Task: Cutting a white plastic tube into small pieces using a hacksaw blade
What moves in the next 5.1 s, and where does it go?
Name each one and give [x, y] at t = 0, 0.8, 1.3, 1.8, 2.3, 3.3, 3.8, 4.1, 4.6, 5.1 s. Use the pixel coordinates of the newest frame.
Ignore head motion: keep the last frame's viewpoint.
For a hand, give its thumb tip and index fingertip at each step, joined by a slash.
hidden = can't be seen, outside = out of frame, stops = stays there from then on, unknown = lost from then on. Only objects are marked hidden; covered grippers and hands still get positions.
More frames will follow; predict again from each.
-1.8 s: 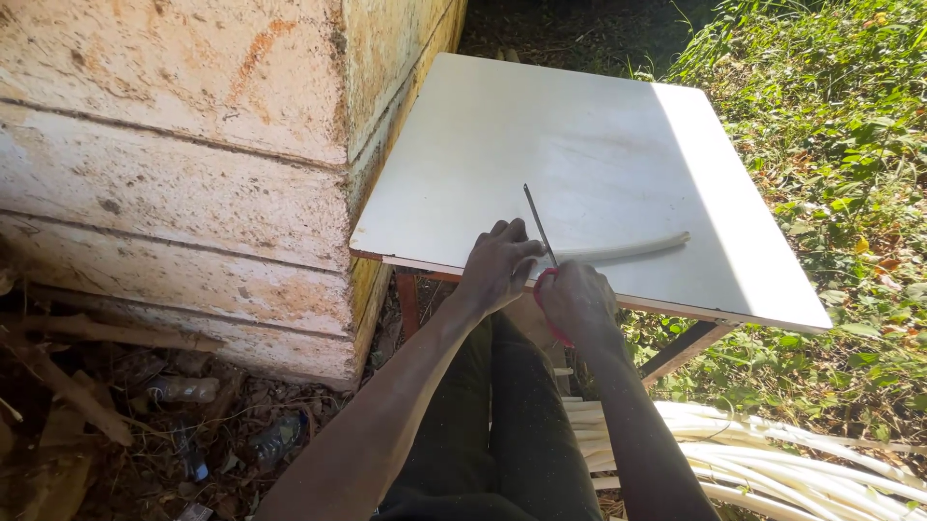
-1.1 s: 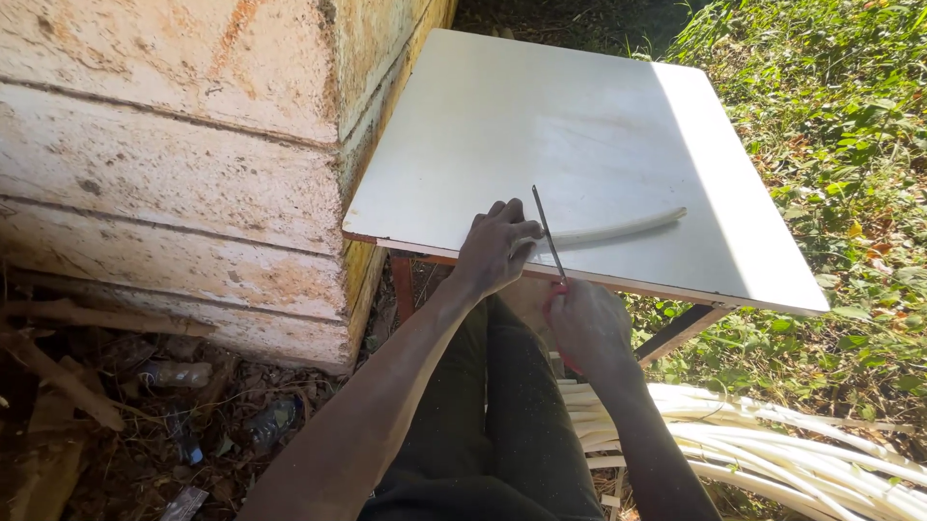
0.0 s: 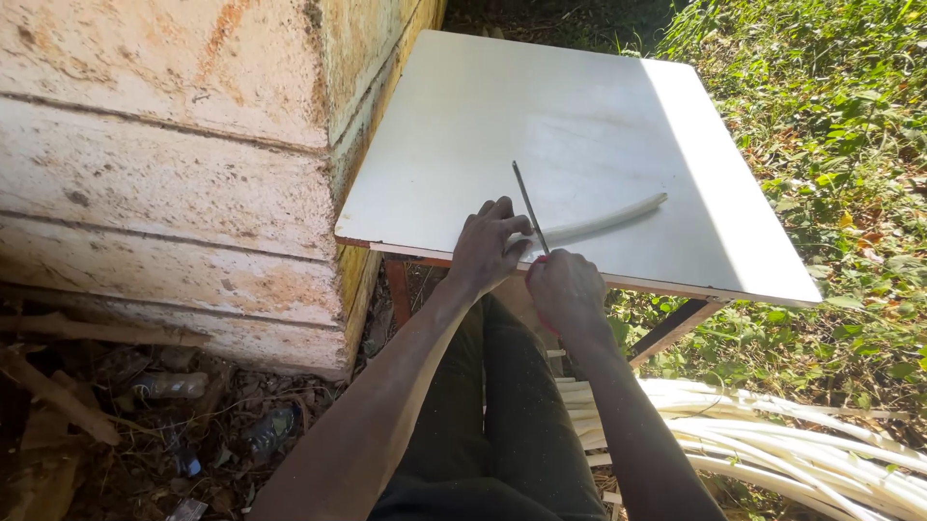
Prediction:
hacksaw blade with red cloth grip: [537, 229] [536, 230] [533, 232] [536, 243] [540, 260] [537, 248] [539, 239] [534, 242] [532, 225] [523, 237]
short white tube piece: hidden hidden hidden hidden hidden hidden hidden [478, 229] [891, 498] hidden
left hand: [527, 244]/[530, 240] [528, 242]/[529, 238] [528, 245]/[526, 241] [527, 244]/[525, 240] [525, 242]/[525, 240] [525, 246]/[525, 241] [522, 241]/[529, 234] [478, 238]/[488, 224] [880, 473]/outside [611, 350]/[618, 332]
right hand: [544, 266]/[547, 279] [539, 266]/[545, 282] [540, 271]/[542, 285] [543, 287]/[549, 302] [550, 311]/[558, 322] [548, 298]/[553, 314] [546, 282]/[548, 297] [541, 284]/[539, 298] [627, 349]/[621, 363] [610, 320]/[605, 334]

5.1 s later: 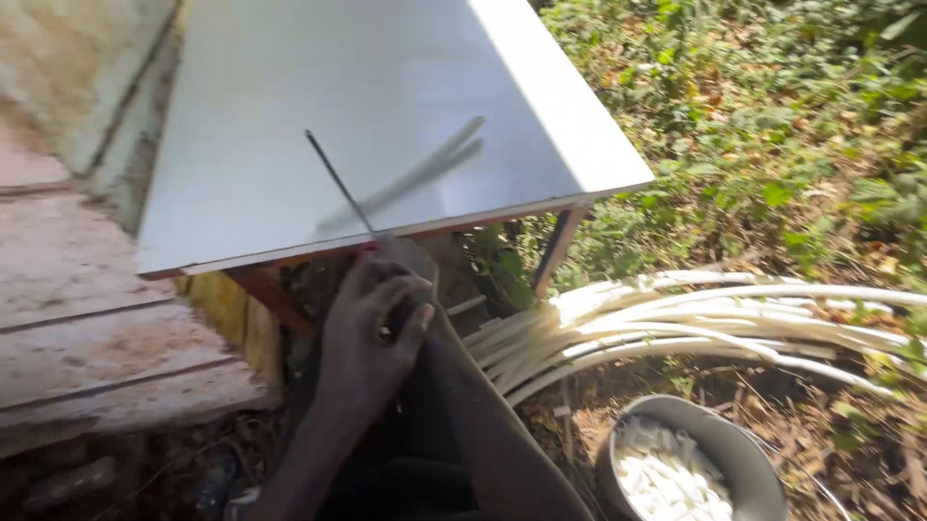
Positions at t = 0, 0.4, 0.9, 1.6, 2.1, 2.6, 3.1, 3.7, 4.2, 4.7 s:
hacksaw blade with red cloth grip: [355, 207] [349, 214] [378, 216] [373, 200] [371, 201] [363, 193] [363, 190] [388, 232] [397, 250] [397, 242]
curved white plastic tube: [407, 178] [396, 184] [463, 194] [453, 182] [454, 183] [456, 181] [460, 182] [464, 181] [458, 182] [452, 181]
left hand: [430, 305]/[432, 285] [299, 264]/[296, 235] [362, 223]/[362, 212] [363, 211]/[367, 219] [369, 217]/[371, 222] [373, 213]/[373, 226] [372, 212]/[373, 219] stops
right hand: [469, 263]/[474, 277] [367, 256]/[382, 271] [391, 261]/[403, 276] [385, 247]/[403, 258] [382, 245]/[395, 258] [377, 237]/[392, 251] [373, 222]/[390, 246] [408, 288]/[421, 298] [418, 308]/[434, 317] [417, 298]/[435, 303]

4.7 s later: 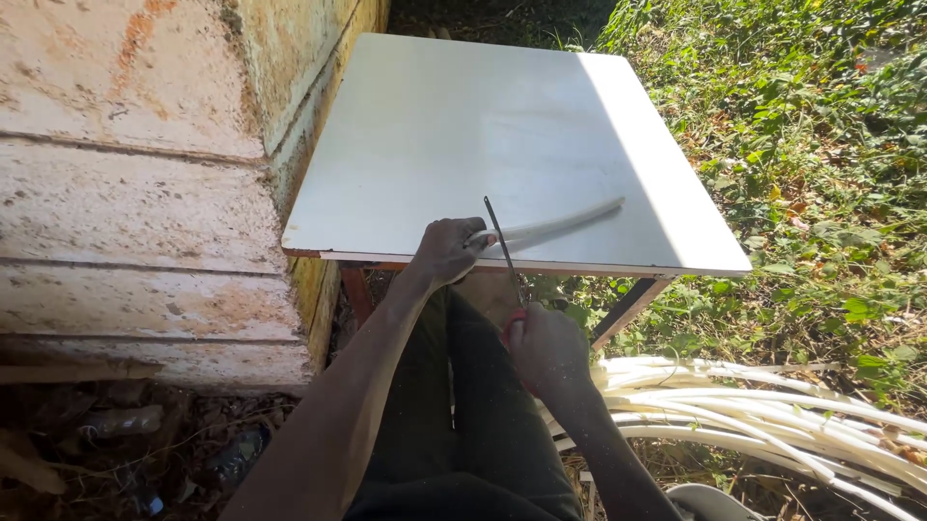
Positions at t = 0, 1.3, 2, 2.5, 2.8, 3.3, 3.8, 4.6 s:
hacksaw blade with red cloth grip: [511, 268] [505, 271] [488, 225] [483, 218] [502, 253] [493, 237] [487, 227] [495, 270]
right hand: [521, 322]/[530, 331] [511, 327]/[521, 339] [493, 262]/[497, 276] [488, 260]/[496, 270] [513, 297]/[521, 309] [503, 273]/[508, 288] [498, 265]/[502, 276] [497, 320]/[500, 331]

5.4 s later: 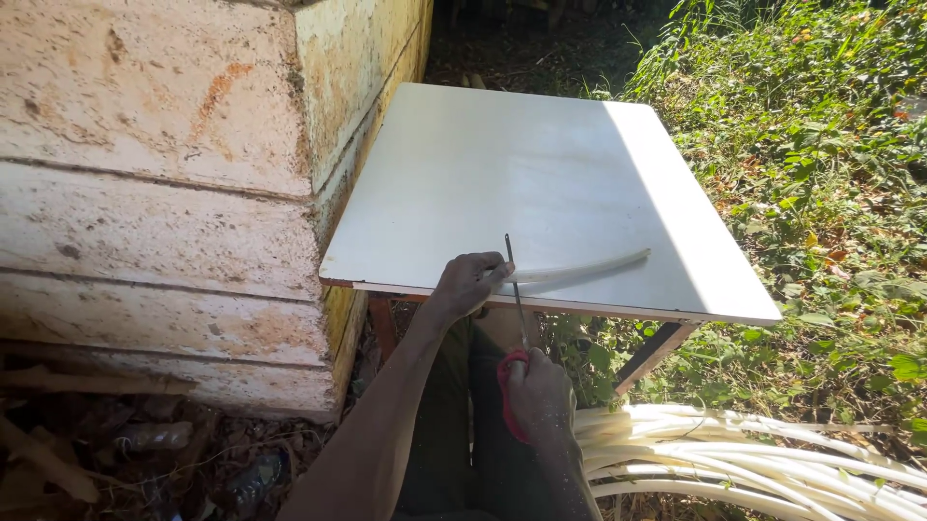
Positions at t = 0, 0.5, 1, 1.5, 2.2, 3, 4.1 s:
hacksaw blade with red cloth grip: [520, 311] [523, 299] [519, 285] [509, 266] [522, 302] [503, 307] [721, 414]
curved white plastic tube: [572, 271] [575, 262] [582, 253] [569, 264] [563, 251] [584, 279] hidden
short white tube piece: hidden hidden hidden hidden hidden [474, 238] [486, 257]
left hand: [511, 264]/[497, 285] [508, 275]/[504, 272] [513, 271]/[512, 271] [509, 276]/[505, 274] [507, 259]/[501, 267] [483, 236]/[481, 246] [502, 253]/[492, 264]
right hand: [521, 361]/[520, 376] [529, 344]/[537, 361] [521, 321]/[529, 336] [512, 300]/[520, 312] [527, 352]/[537, 367] [516, 355]/[522, 372] [701, 462]/[682, 460]

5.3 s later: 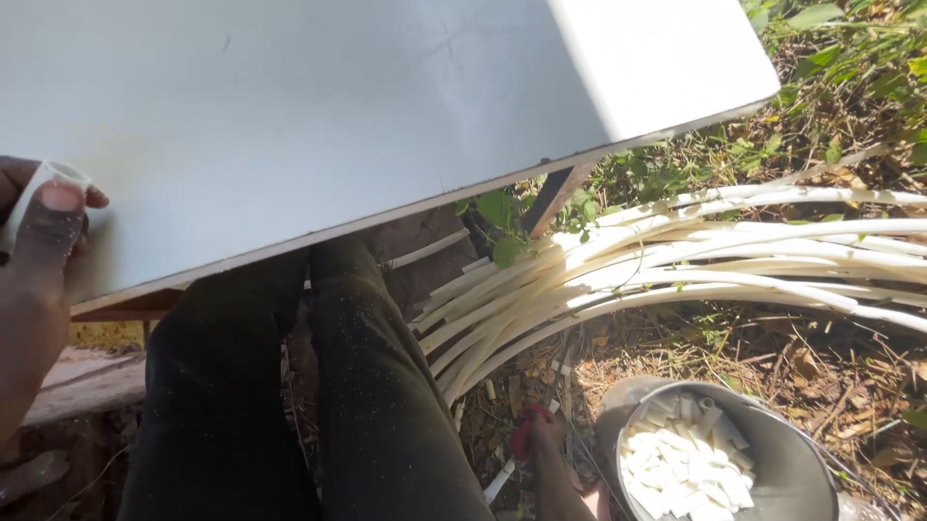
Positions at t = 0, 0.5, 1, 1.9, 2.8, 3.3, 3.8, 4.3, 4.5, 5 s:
hacksaw blade with red cloth grip: [547, 410] [588, 389] [501, 343] outside outside outside outside outside outside outside
curved white plastic tube: [500, 482] [510, 424] [448, 378] [84, 106] [105, 104] [80, 119] [67, 119] [95, 142] [108, 134] [89, 136]
short white tube piece: [36, 200] [17, 196] outside outside outside outside outside outside outside outside
left hand: [73, 189]/[84, 200] [46, 182]/[69, 204] outside outside outside outside outside outside outside outside
right hand: [526, 415]/[528, 408] [551, 419]/[556, 431] unknown

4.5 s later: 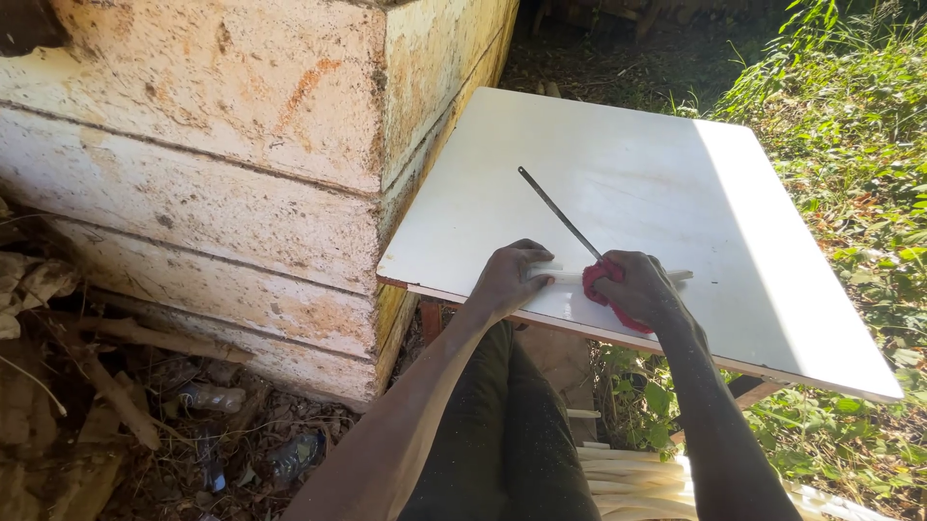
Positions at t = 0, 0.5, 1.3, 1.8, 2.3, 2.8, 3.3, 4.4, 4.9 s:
hacksaw blade with red cloth grip: [579, 237] [579, 234] [575, 287] [571, 288] [571, 287] [570, 287] [569, 285] [570, 288] [574, 301]
left hand: [548, 277]/[555, 257] [548, 279]/[557, 260] [548, 282]/[558, 268] stops
right hand: [601, 286]/[598, 274] [601, 285]/[598, 275] [595, 324]/[597, 340] [587, 323]/[587, 315] [588, 324]/[589, 321] [584, 323]/[587, 323] [574, 318]/[579, 328] [572, 323]/[578, 331] [579, 339]/[586, 352]

